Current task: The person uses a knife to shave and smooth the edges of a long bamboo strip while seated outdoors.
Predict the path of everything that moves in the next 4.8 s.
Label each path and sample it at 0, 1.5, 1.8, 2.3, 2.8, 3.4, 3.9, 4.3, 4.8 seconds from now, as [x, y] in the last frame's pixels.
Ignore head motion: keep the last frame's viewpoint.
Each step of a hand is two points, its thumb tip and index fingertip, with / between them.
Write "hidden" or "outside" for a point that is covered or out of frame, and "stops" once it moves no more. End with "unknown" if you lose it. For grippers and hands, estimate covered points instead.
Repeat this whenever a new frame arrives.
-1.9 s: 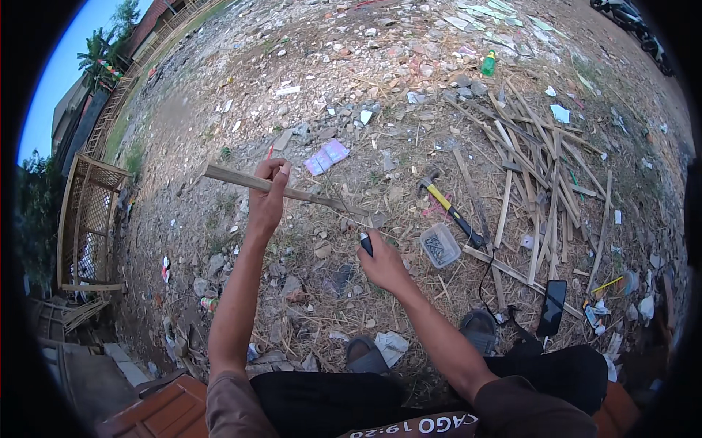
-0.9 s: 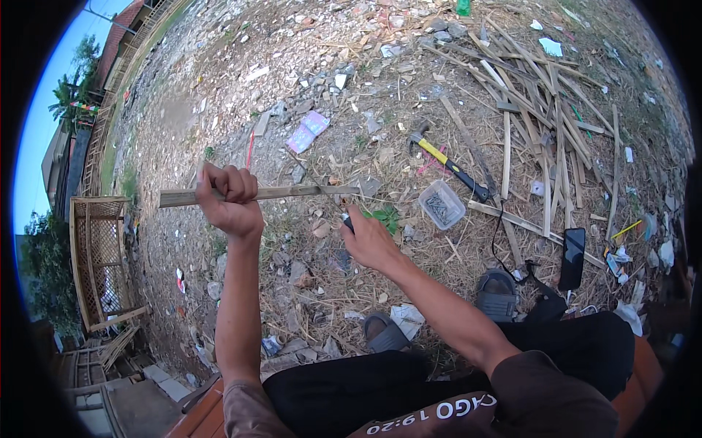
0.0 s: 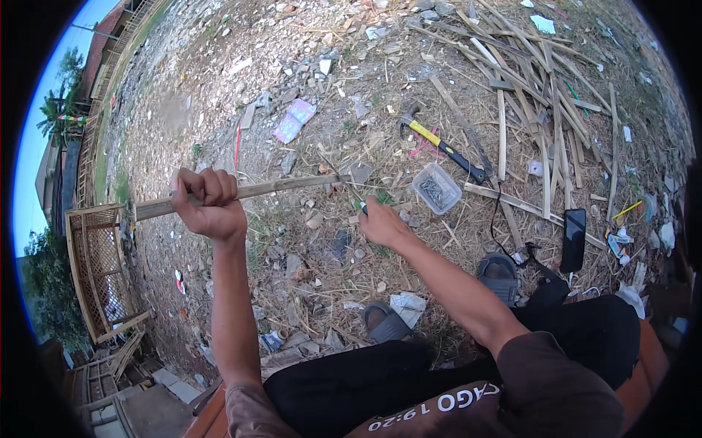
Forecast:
black-handled knife: [348, 186] [266, 213] [288, 196] [280, 195] [272, 196] [262, 193] [280, 186] [281, 185] [276, 193]
left hand: [174, 178]/[195, 194] [162, 181]/[188, 193] [163, 181]/[191, 191] [163, 196]/[185, 179] [168, 185]/[175, 149] [173, 181]/[169, 141] [170, 179]/[164, 139] [170, 185]/[166, 145] [165, 183]/[169, 146]
right hand: [362, 213]/[370, 208] [289, 242]/[300, 230] [308, 229]/[320, 221] [299, 229]/[309, 220] [298, 233]/[308, 223] [290, 233]/[306, 225] [302, 224]/[316, 216] [302, 223]/[313, 216] [309, 222]/[320, 217]

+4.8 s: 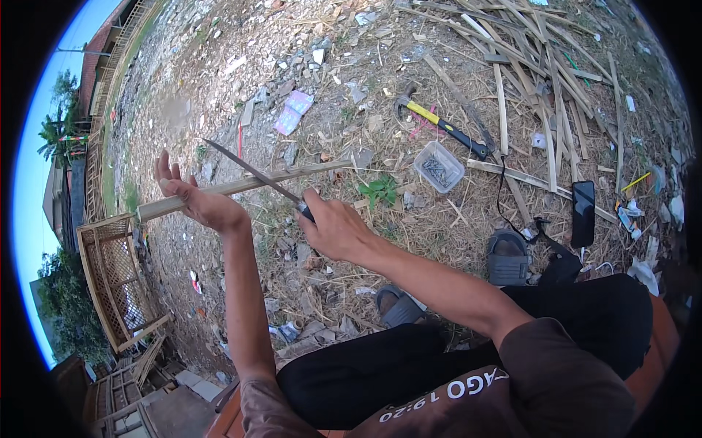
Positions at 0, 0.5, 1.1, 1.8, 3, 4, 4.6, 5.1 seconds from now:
black-handled knife: [275, 186] [281, 180] [294, 172] [304, 174] [314, 168] [333, 171] [336, 170] [344, 177]
left hand: [165, 187]/[166, 153] [165, 186]/[185, 155] [166, 184]/[194, 156] [167, 181]/[199, 156] [178, 170]/[210, 156] [171, 164]/[204, 155] [168, 167]/[199, 161] [159, 173]/[186, 164]
right hand: [309, 211]/[320, 205] [311, 205]/[319, 198] [311, 201]/[320, 193] [319, 204]/[330, 200] [331, 201]/[341, 195] [346, 200]/[354, 192] [347, 196]/[355, 188] [357, 204]/[364, 196]

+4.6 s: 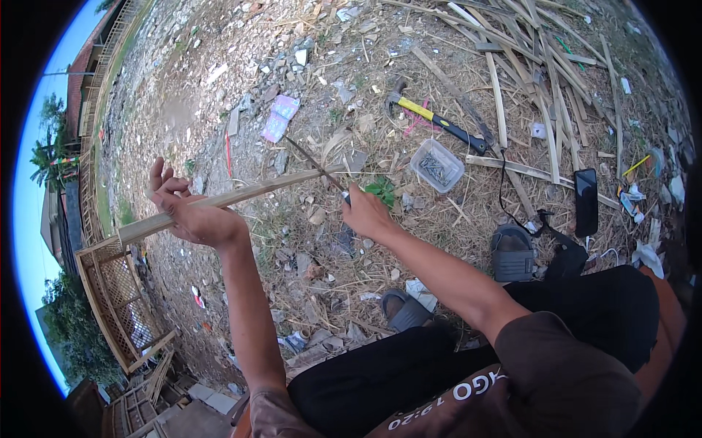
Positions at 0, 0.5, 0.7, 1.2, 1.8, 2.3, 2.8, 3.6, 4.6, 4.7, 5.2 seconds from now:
black-handled knife: [328, 176] [337, 182] [340, 181] [346, 181] [357, 187] [358, 189] [299, 194] [306, 184] [317, 180] [322, 177] [327, 175]
left hand: [149, 201]/[181, 189] [143, 205]/[169, 192] [142, 201]/[169, 193] [138, 191]/[166, 184] [142, 186]/[167, 181] [139, 188]/[165, 185] [144, 196]/[170, 196] [147, 197]/[172, 200] [147, 194]/[172, 196] stops
right hand: [342, 202]/[350, 194] [353, 209]/[360, 200] [356, 209]/[364, 202] [363, 212]/[370, 204] [371, 213]/[380, 205] [373, 216]/[380, 207] [319, 225]/[330, 217] [321, 208]/[333, 206] [329, 208]/[340, 204] [333, 206]/[344, 205] [335, 202]/[345, 199]

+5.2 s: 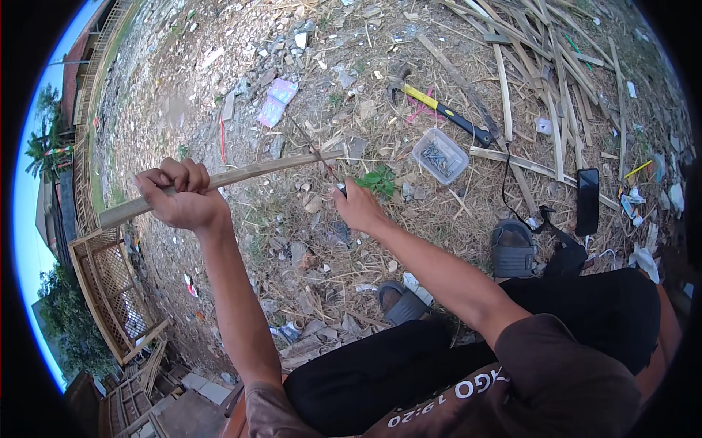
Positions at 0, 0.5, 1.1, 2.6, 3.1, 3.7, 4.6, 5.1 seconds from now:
long bamboo strip: [229, 177] [229, 179] [230, 178] [226, 181] [226, 179] [222, 185] [250, 167] [234, 178]
black-handled knife: [325, 163] [331, 167] [323, 162] [325, 167] [335, 166] [331, 171] [342, 162] [351, 168]
right hand: [332, 191]/[343, 189] [337, 192]/[349, 190] [343, 191]/[354, 191] [339, 189]/[353, 191] [342, 187]/[355, 192] [342, 186]/[353, 187] [341, 182]/[352, 190] [354, 184]/[365, 193]

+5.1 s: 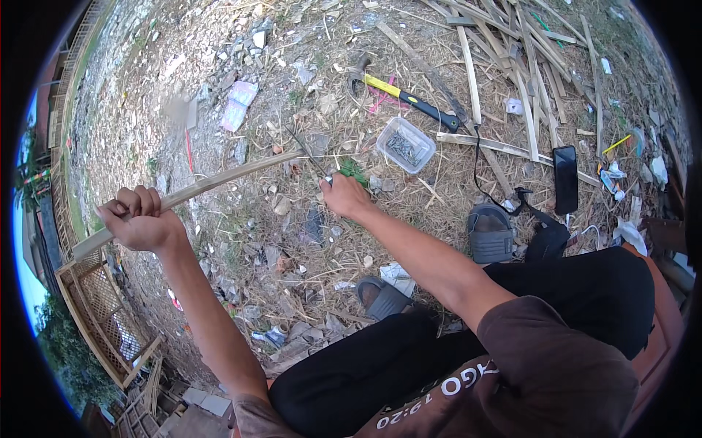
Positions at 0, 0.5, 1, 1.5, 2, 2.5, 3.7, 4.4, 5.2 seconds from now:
long bamboo strip: [195, 189] [194, 191] [189, 189] [190, 200] [194, 194] [191, 197] [186, 197] [185, 204] [187, 205]
black-handled knife: [316, 165] [316, 167] [308, 165] [282, 166] [288, 165] [305, 161] [318, 167] [238, 194] [248, 186]
left hand: [99, 209]/[123, 213] [99, 214]/[121, 213] [100, 207]/[123, 211] [102, 217]/[125, 222] [102, 216]/[127, 223] [105, 217]/[129, 224] [103, 218]/[126, 222] [106, 220]/[129, 222] [105, 227]/[129, 228]
right hand: [321, 182]/[333, 189] [323, 185]/[336, 191] [314, 181]/[326, 186] [300, 185]/[315, 188] [300, 185]/[313, 185] [309, 179]/[324, 184] [327, 184]/[341, 188] [263, 222]/[282, 219] [277, 206]/[292, 207]

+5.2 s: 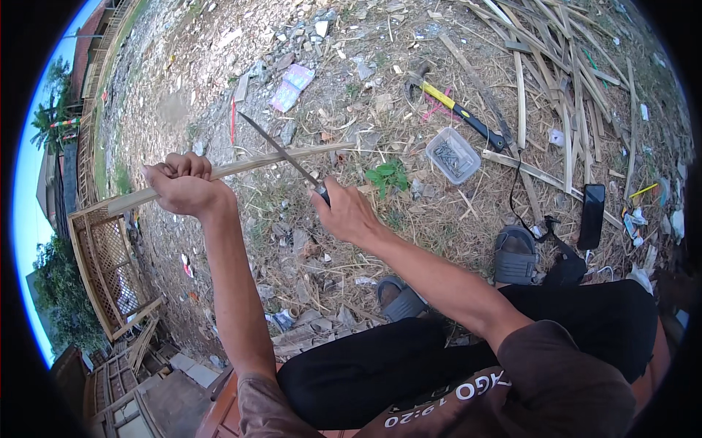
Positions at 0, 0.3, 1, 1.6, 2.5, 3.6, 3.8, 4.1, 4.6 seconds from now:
long bamboo strip: [236, 168] [232, 170] [238, 164] [233, 161] [230, 156] [178, 181] [183, 183] [184, 183] [197, 171]
black-handled knife: [296, 164] [311, 166] [342, 157] [351, 162] [364, 169] [404, 141] [382, 166] [412, 112] [445, 58]
left hand: [142, 171]/[169, 177] [144, 170]/[172, 177] [144, 166]/[176, 173] [145, 159]/[174, 168] [146, 149]/[176, 158] [98, 205]/[121, 204] [98, 201]/[122, 200] [102, 188]/[128, 191] [116, 175]/[145, 174]
right hand: [321, 190]/[335, 194] [337, 191]/[351, 193] [345, 179]/[357, 184] [346, 180]/[358, 183] [359, 182]/[371, 189] [397, 155]/[411, 165] [384, 178]/[400, 182] [408, 120]/[423, 128] [470, 69]/[483, 58]

